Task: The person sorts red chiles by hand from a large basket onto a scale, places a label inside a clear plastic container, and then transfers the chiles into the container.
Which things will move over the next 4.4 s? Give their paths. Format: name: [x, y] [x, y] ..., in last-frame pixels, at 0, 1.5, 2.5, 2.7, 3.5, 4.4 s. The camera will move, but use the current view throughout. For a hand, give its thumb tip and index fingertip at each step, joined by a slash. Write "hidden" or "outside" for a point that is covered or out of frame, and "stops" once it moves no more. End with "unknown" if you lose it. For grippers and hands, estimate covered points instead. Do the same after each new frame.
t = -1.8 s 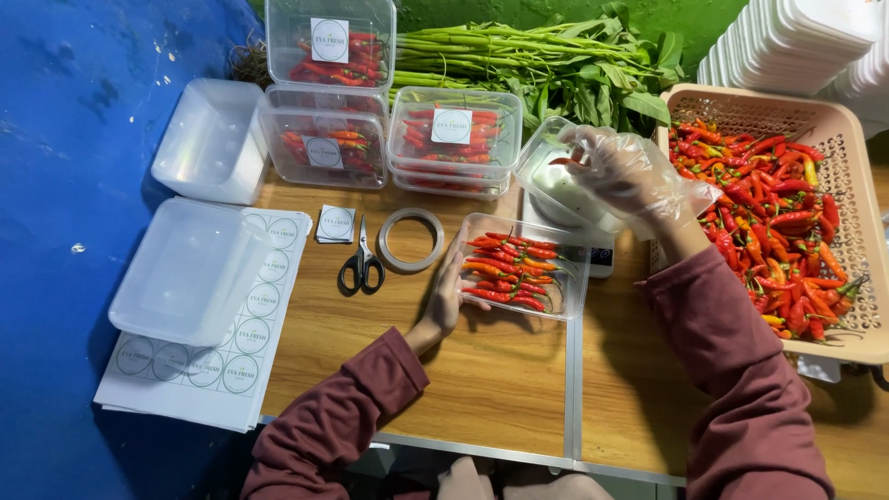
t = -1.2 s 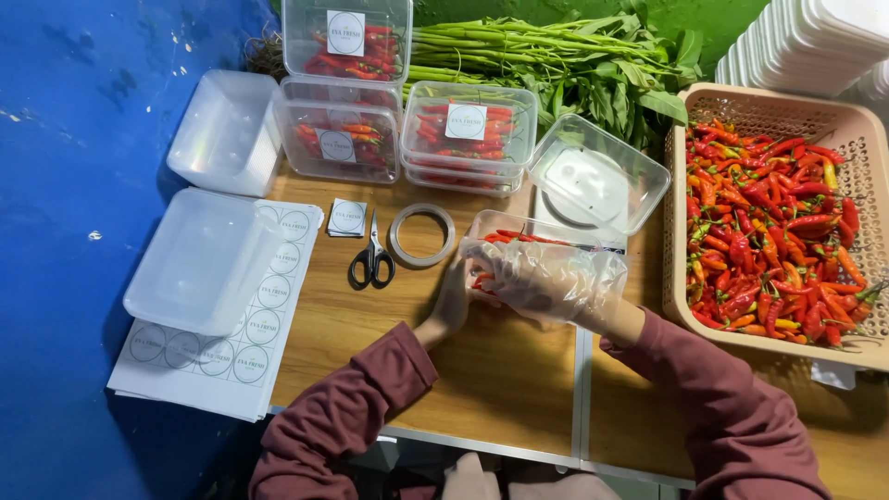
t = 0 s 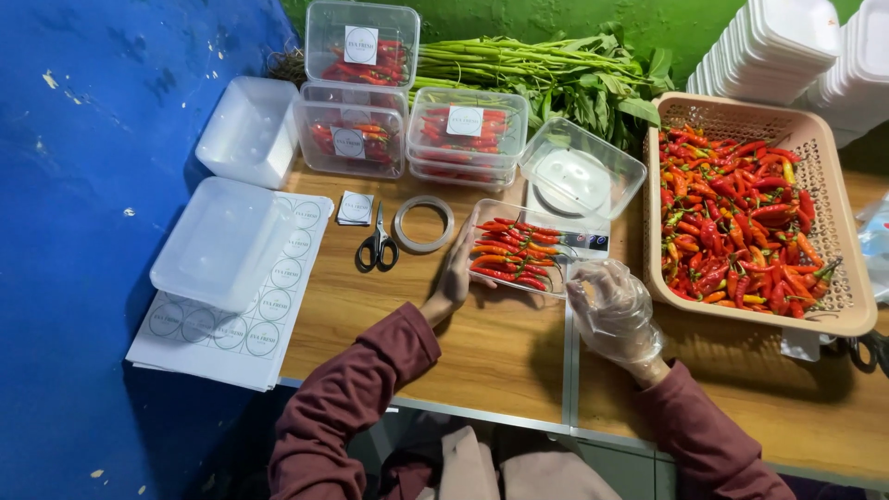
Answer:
clear plastic container of chiles: [520, 251] [523, 243] [527, 249] [527, 250] [524, 287] [522, 290]
left hand: [466, 232]/[469, 206] [462, 225]/[469, 205] [470, 229]/[475, 205] [471, 231]/[475, 208] [465, 255]/[476, 243] [439, 235]/[445, 223]
right hand: [570, 283]/[578, 273] [577, 255]/[590, 263] [586, 269]/[590, 259] [589, 266]/[590, 259] [589, 272]/[598, 291] [607, 251]/[604, 253]

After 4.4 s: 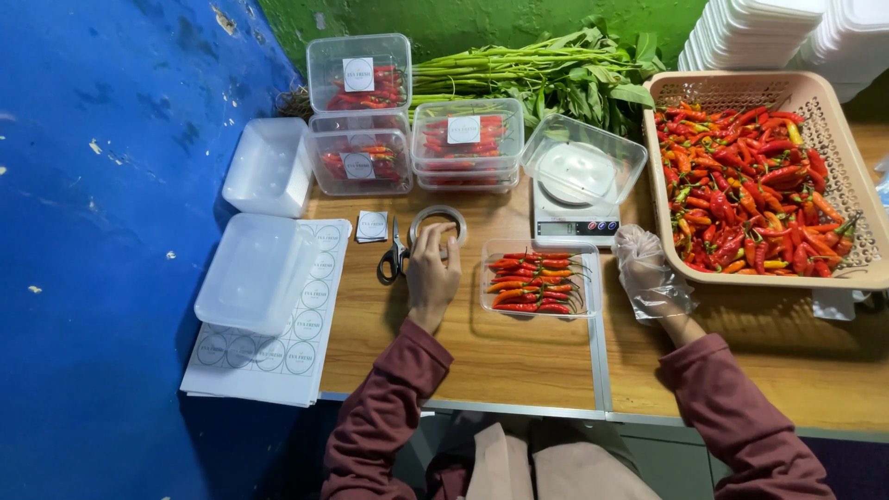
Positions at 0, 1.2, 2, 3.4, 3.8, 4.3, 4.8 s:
clear plastic lid: [251, 271] [248, 274] [249, 277] [250, 275] [207, 246] [166, 225] [365, 205]
left hand: [449, 239]/[453, 227] [291, 269]/[203, 243] [279, 271]/[208, 241] [243, 249]/[242, 249] [193, 244]/[191, 237] [152, 232]/[144, 222] [332, 219]/[320, 202]
right hand: [618, 236]/[616, 238] [597, 236]/[597, 241] [599, 238]/[599, 243] [596, 236]/[596, 241] [596, 237]/[595, 243] [596, 237]/[595, 241] [609, 236]/[603, 240]

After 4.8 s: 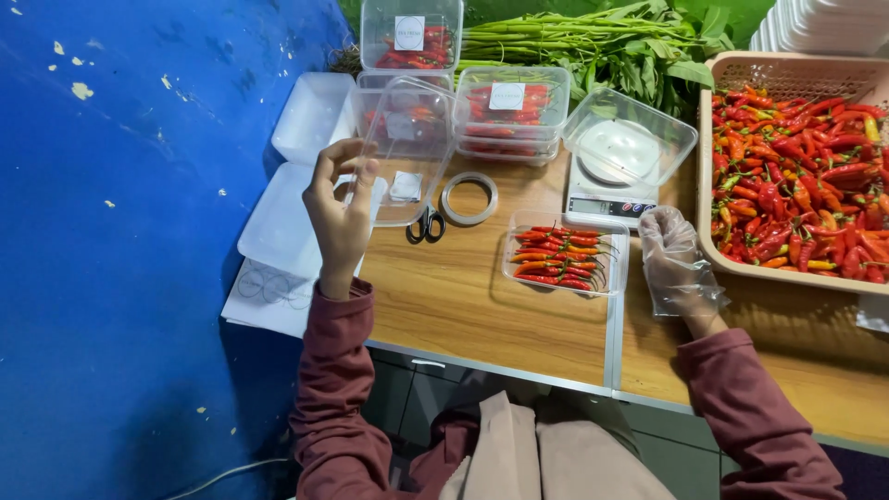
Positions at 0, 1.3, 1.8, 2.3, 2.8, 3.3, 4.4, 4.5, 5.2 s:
clear plastic lid: [403, 150] [612, 274] [604, 269] [605, 260] [599, 255] [566, 249] [576, 261] stops
left hand: [371, 160]/[361, 144] [560, 306]/[570, 304] [562, 304]/[570, 308] [554, 291]/[559, 293] [546, 291]/[548, 292] [517, 285]/[511, 283] [559, 296]/[555, 273] [562, 300]/[560, 282] [564, 297]/[559, 293]
right hand: [645, 215]/[638, 219] [607, 277]/[617, 262] [617, 272]/[630, 258] [609, 268]/[626, 249] [654, 278]/[635, 267] [731, 314]/[767, 302] [610, 304]/[601, 290] [613, 304]/[604, 292] [606, 325]/[616, 296]

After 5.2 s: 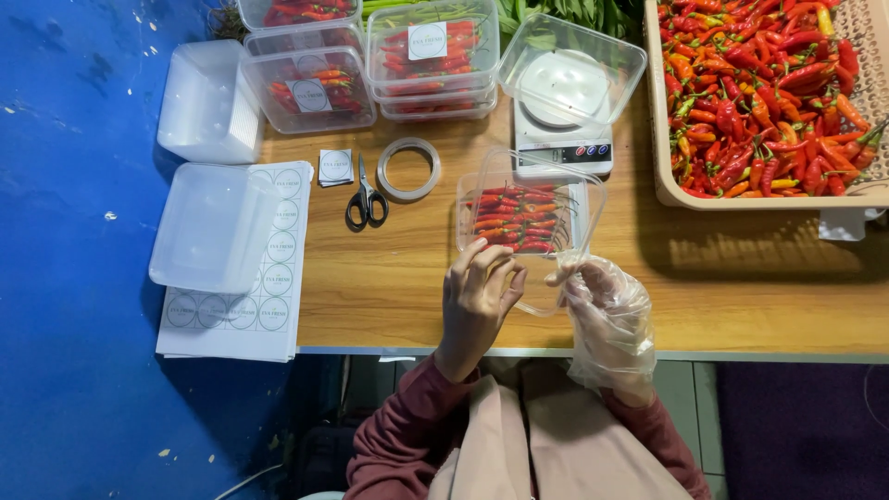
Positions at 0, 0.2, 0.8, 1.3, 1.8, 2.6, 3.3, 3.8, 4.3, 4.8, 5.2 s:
clear plastic container of chiles: [518, 217] [518, 217] [518, 217] [518, 217] [518, 217] [518, 217] [521, 220] [524, 217] [516, 249] [516, 250] [509, 247]
clear plastic lid: [535, 229] [536, 229] [538, 223] [543, 222] [493, 248] [515, 210] [521, 215] [523, 214] [516, 246] [515, 247] [509, 244]
left hand: [523, 270]/[516, 267] [507, 269]/[505, 270] [407, 259]/[402, 248] [451, 280]/[436, 253] [470, 281]/[462, 242] [454, 225]/[435, 203] [473, 227]/[462, 195] [531, 199]/[540, 166] [523, 221]/[528, 209] [526, 198]/[504, 213] [521, 191]/[496, 216]
right hand: [571, 294]/[578, 261] [574, 278]/[577, 256] [577, 263]/[574, 253] [576, 277]/[571, 262] [534, 296]/[541, 272] [574, 215]/[596, 187] [581, 216]/[591, 197] [571, 208]/[578, 194] [533, 191]/[555, 198] [538, 176]/[554, 165] [542, 195]/[547, 170]

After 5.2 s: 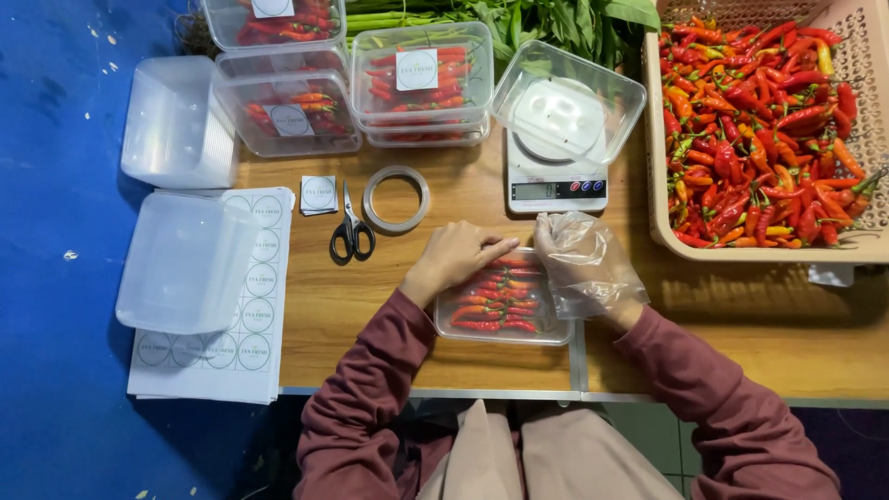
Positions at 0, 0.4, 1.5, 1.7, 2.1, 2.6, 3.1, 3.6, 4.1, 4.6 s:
clear plastic container of chiles: [504, 296] [501, 300] [501, 299] [496, 300] [500, 302] [503, 298] [496, 288] [508, 276] [514, 253] [521, 246]
clear plastic lid: [504, 293] [501, 297] [501, 297] [496, 299] [500, 300] [504, 296] [496, 286] [508, 275] [514, 251] [521, 245]
left hand: [518, 241]/[491, 260] [508, 246]/[498, 252] [493, 243]/[485, 255] [497, 246]/[484, 259] [496, 249]/[477, 255] [484, 260]/[487, 249] [457, 240]/[459, 252] [470, 228]/[467, 241] [465, 212]/[474, 232] [473, 226]/[485, 232]
right hand: [540, 243]/[544, 216] [501, 295]/[499, 239] [439, 336]/[434, 281] [430, 330]/[422, 283] [434, 326]/[423, 280] [440, 332]/[420, 291] [504, 286]/[512, 240] [548, 249]/[562, 230] [576, 208]/[569, 219] [586, 193]/[562, 224]

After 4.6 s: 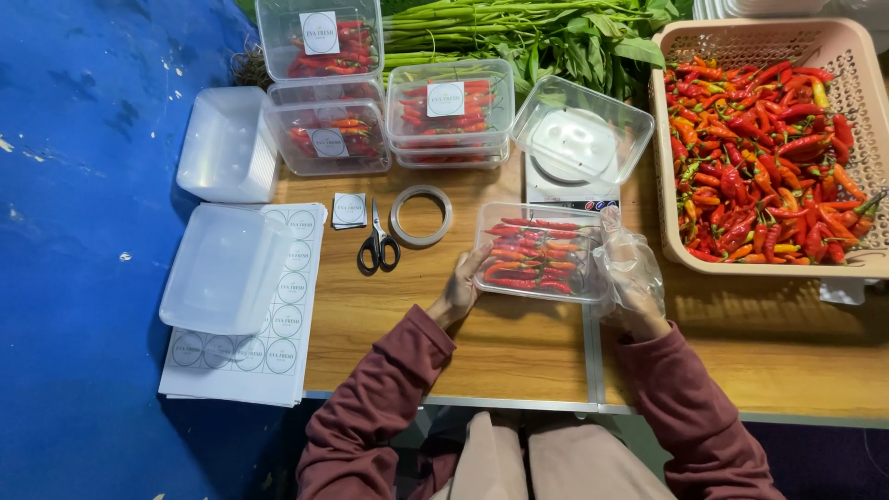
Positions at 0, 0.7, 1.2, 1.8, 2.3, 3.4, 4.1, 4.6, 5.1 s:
clear plastic container of chiles: [540, 253] [527, 243] [526, 244] [534, 288] [520, 296] stops
clear plastic lid: [540, 251] [527, 242] [526, 243] [534, 287] [520, 294] stops
roll of clear tape: [421, 215] [421, 215] [421, 215] [421, 215] [421, 215] [421, 215] [429, 213] [441, 211] [441, 211]
left hand: [494, 235]/[505, 242] [521, 277]/[530, 257] [519, 272]/[525, 242] [498, 262]/[506, 253] [506, 261]/[505, 263] [446, 228]/[458, 221] [456, 232]/[454, 215] [400, 212]/[396, 201] [362, 215]/[327, 206]
right hand: [601, 203]/[579, 234] [570, 218]/[532, 236] [609, 230]/[560, 244] [586, 229]/[572, 226] [551, 268]/[547, 247] [597, 212]/[588, 229] [597, 210]/[587, 234] [591, 211]/[584, 235] [589, 212]/[583, 235]

